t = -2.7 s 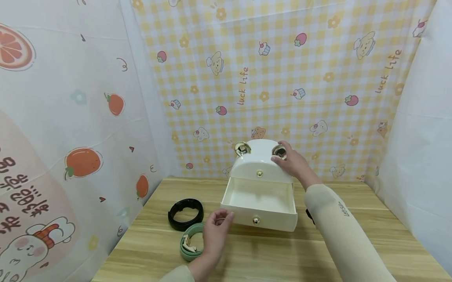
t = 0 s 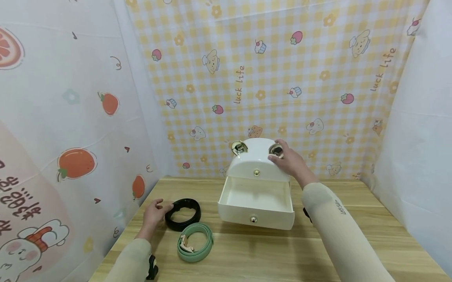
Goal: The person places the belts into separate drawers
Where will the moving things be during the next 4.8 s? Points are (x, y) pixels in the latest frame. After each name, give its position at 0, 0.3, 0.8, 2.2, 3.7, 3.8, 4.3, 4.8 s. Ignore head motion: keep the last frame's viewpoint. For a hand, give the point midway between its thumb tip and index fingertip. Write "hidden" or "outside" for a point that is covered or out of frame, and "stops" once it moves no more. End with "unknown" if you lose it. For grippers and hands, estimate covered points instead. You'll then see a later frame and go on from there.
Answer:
black coiled belt: (183, 214) (183, 214) (183, 214) (183, 214) (181, 198) (181, 195) (186, 182) (193, 178)
left hand: (162, 204) (165, 204) (167, 206) (167, 212) (164, 197) (164, 194) (169, 179) (178, 173)

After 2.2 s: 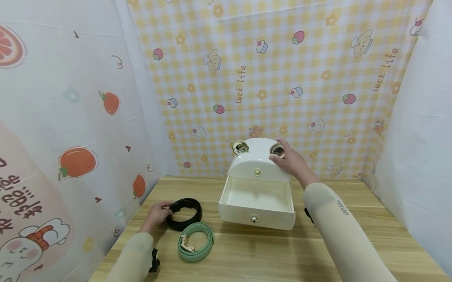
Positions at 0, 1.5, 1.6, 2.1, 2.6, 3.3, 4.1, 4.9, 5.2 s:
black coiled belt: (184, 214) (182, 198) (183, 195) (188, 182) (196, 178) (212, 177) (231, 181) (246, 188) (248, 190)
left hand: (168, 211) (164, 197) (165, 193) (170, 178) (178, 172) (194, 170) (214, 173) (229, 178) (232, 180)

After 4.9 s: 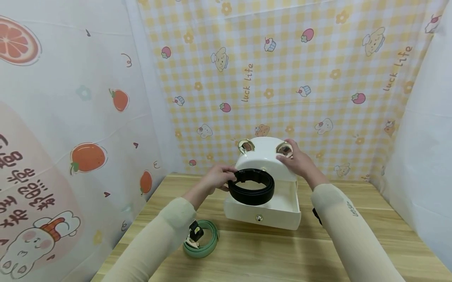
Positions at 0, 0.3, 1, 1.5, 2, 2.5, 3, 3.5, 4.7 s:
black coiled belt: (251, 186) (253, 189) (258, 191) (260, 193) (263, 193) (265, 195) stops
left hand: (235, 176) (238, 179) (242, 183) (245, 184) (247, 185) (248, 190) (251, 185) (250, 178) (250, 197)

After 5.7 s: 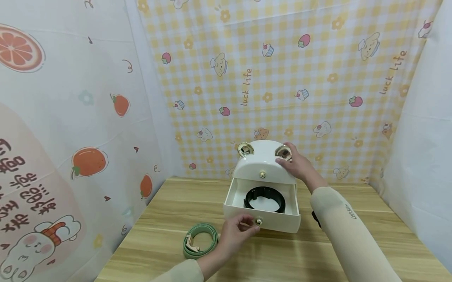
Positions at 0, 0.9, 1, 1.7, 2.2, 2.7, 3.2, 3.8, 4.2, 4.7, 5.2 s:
white rectangular drawer with gold knob: (262, 212) (263, 211) (264, 209) (262, 201) (263, 195) (264, 192) stops
left hand: (256, 226) (259, 223) (260, 222) (258, 209) (259, 201) (260, 196) (260, 193) (261, 192) (258, 191) (256, 196) (258, 204)

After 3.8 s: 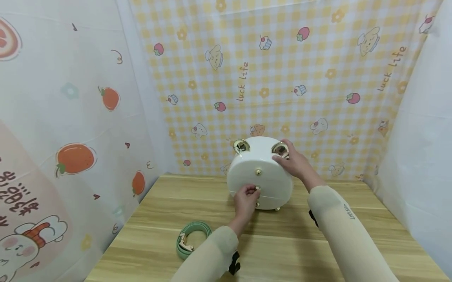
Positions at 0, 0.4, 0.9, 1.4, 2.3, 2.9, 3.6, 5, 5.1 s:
left hand: (257, 190) (254, 189) (252, 194) (253, 202) (256, 207) (255, 206) (256, 206) (255, 219) (255, 219)

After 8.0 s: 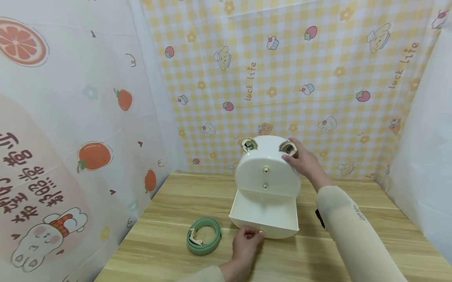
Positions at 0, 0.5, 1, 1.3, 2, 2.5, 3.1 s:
left hand: (259, 234) (248, 227) (228, 212) (214, 201) (194, 209) (196, 220) (196, 225)

